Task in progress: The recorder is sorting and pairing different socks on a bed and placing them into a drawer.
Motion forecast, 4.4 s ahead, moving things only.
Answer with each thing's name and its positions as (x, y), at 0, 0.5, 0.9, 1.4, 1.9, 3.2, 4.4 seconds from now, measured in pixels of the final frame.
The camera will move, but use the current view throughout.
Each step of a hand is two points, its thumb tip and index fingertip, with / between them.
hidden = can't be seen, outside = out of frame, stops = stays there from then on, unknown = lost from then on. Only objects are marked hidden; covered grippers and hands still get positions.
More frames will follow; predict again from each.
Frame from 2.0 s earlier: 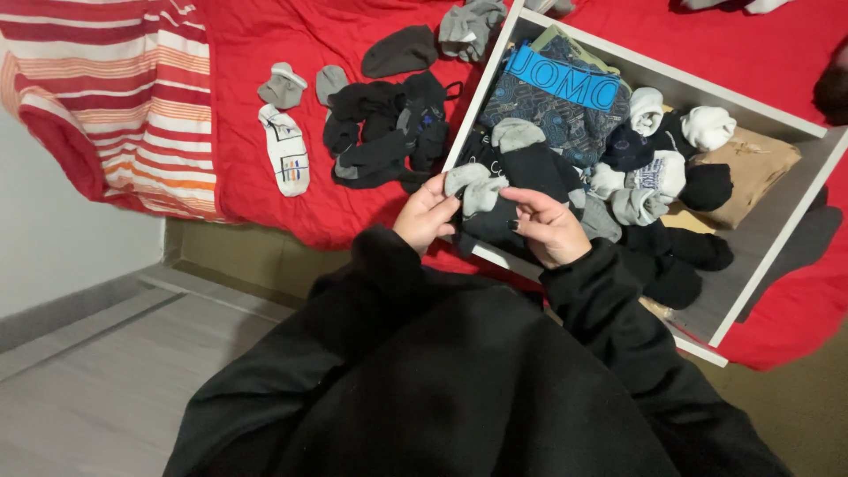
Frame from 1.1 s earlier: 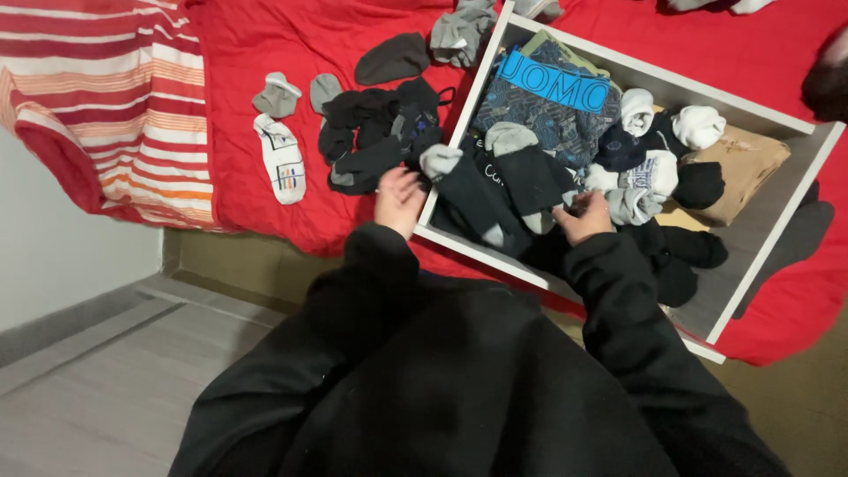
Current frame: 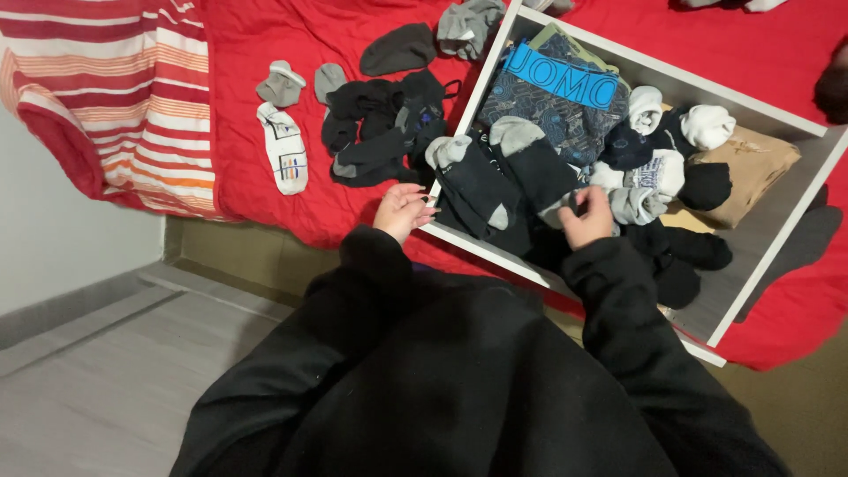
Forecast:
black sock with light grey toe and heel: (472, 183) (472, 183) (483, 190) (467, 217) (483, 203) stops
black sock with light grey toe and heel: (537, 170) (606, 174) (585, 157) (476, 167) (471, 184) (567, 227) (550, 281)
left hand: (421, 202)/(418, 186) (437, 187)/(426, 163) (452, 170)/(444, 154) (428, 169)/(426, 155) (421, 165)/(418, 158) (477, 236)/(496, 231) (514, 238)/(513, 235)
right hand: (561, 209)/(576, 204) (646, 188)/(660, 167) (628, 191)/(639, 146) (548, 219)/(543, 178) (524, 219)/(516, 182) (582, 214)/(583, 194) (533, 264)/(530, 255)

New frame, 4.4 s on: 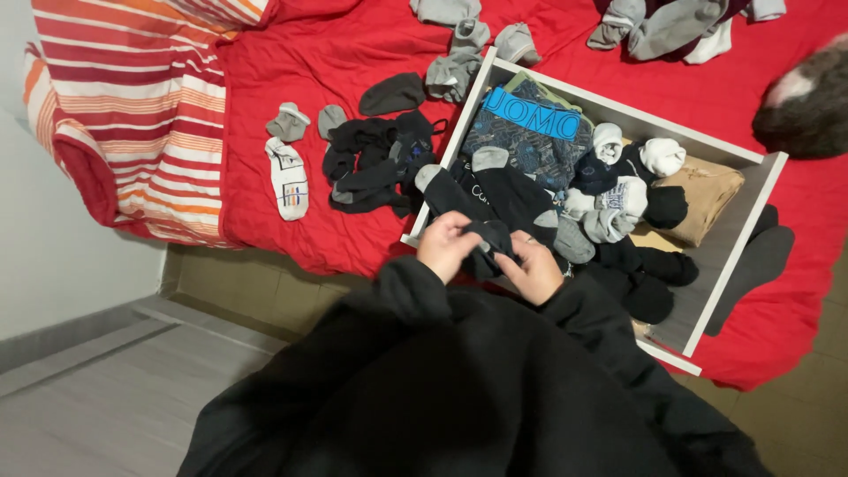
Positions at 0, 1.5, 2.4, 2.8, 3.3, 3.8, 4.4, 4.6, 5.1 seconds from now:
black sock with light grey toe and heel: (489, 244) (487, 256) (487, 256) (529, 225) (518, 218) (510, 223) (494, 230) (494, 235) (489, 244)
left hand: (479, 236)/(477, 232) (462, 226)/(474, 233) (460, 213)/(473, 221) (469, 237)/(484, 216) (480, 247)/(491, 235) (478, 259)/(494, 242) (451, 233)/(470, 219) (451, 217)/(465, 215) (475, 258)/(485, 218)
right hand: (496, 259)/(494, 251) (510, 247)/(490, 230) (509, 247)/(496, 252) (547, 223)/(538, 232) (539, 218)/(528, 209) (521, 238)/(516, 214) (534, 225)/(532, 225) (533, 229)/(534, 226) (509, 254)/(512, 240)

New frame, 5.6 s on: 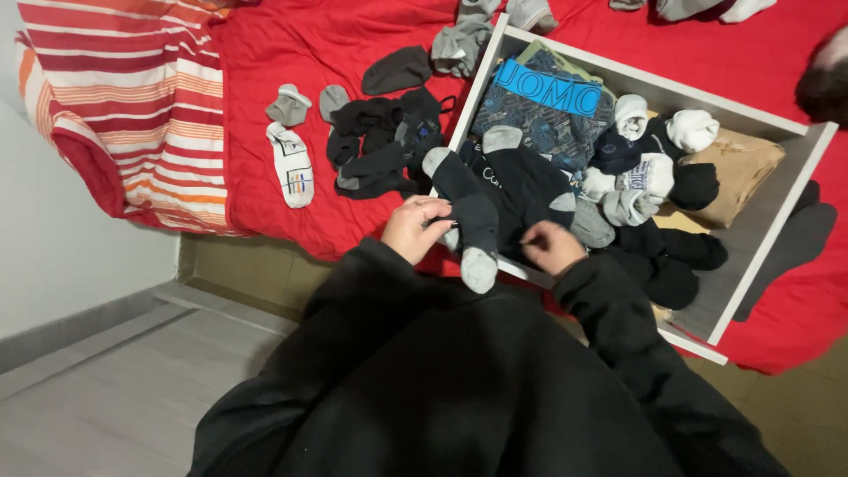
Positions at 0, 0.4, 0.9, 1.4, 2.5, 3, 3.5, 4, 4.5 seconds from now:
black sock with light grey toe and heel: (474, 232) (458, 222) (467, 220) (471, 247) (471, 239) (475, 239) (449, 227) (431, 215) (431, 232)
black and grey sock with lettered cuff: (527, 172) (526, 160) (508, 174) (462, 183) (479, 196) (478, 192) (540, 175) (531, 173) (556, 182)
left hand: (450, 226)/(448, 214) (430, 218)/(437, 209) (442, 215)/(451, 208) (472, 231)/(476, 226) (463, 223)/(462, 209) (468, 226)/(467, 215) (442, 207)/(442, 199) (421, 204)/(415, 192) (420, 219)/(418, 208)
right hand: (523, 253)/(521, 242) (553, 232)/(557, 207) (541, 204)/(547, 188) (502, 233)/(506, 197) (525, 205)/(511, 199) (518, 205)/(514, 203) (563, 184)/(571, 171) (559, 190)/(571, 176) (480, 223)/(476, 212)

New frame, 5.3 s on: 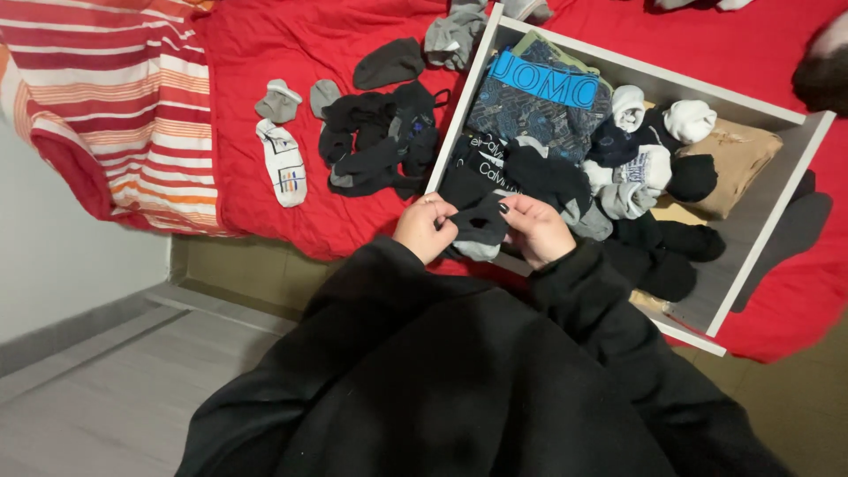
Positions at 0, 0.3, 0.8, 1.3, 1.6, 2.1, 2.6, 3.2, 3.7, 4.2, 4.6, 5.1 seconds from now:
black sock with light grey toe and heel: (488, 212) (499, 206) (513, 208) (503, 214) (481, 213) (482, 198) (476, 189) (469, 190) (486, 221) (515, 189) (512, 172) (498, 187)
black sock with light grey toe and heel: (472, 235) (483, 239) (490, 241) (487, 244) (474, 235) (475, 226) (478, 218) (476, 218) (479, 231) (503, 210) (476, 197) (469, 205)
black and grey sock with lettered cuff: (547, 179) (547, 179) (547, 179) (547, 179) (547, 179) (540, 181) (525, 179) (511, 189) (468, 188) stops
left hand: (451, 226)/(455, 217) (458, 227)/(462, 219) (463, 229)/(466, 223) (467, 234)/(473, 228) (454, 229)/(457, 224) (457, 229)/(459, 220) (459, 227)/(462, 217) (458, 225)/(460, 217) (467, 228)/(470, 218) (482, 242)/(486, 210) (480, 229)/(478, 204) (447, 219)/(443, 198)
right hand: (506, 209)/(497, 211) (516, 213)/(504, 216) (520, 218)/(512, 219) (503, 237)/(508, 223) (533, 205)/(527, 194) (574, 199)/(580, 201) (525, 203)/(528, 198) (526, 208)/(541, 173) (511, 210)/(506, 197) (533, 200)/(538, 193) (502, 220)/(506, 209) (504, 216)/(499, 213)

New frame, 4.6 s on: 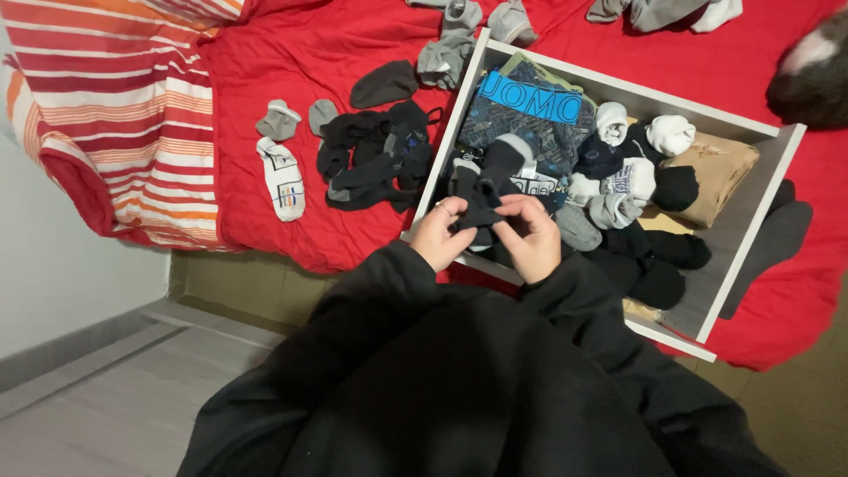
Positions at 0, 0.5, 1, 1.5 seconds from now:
black sock with light grey toe and heel: (498, 170) (487, 187) (484, 217) (500, 236)
black sock with light grey toe and heel: (472, 201) (466, 210) (477, 225) (497, 240)
left hand: (476, 233)/(474, 209) (445, 225)/(440, 204) (448, 219)/(457, 200) (465, 241)/(480, 237)
right hand: (497, 223)/(500, 213) (499, 220)/(495, 217) (513, 210)/(504, 210) (509, 205)/(502, 210)

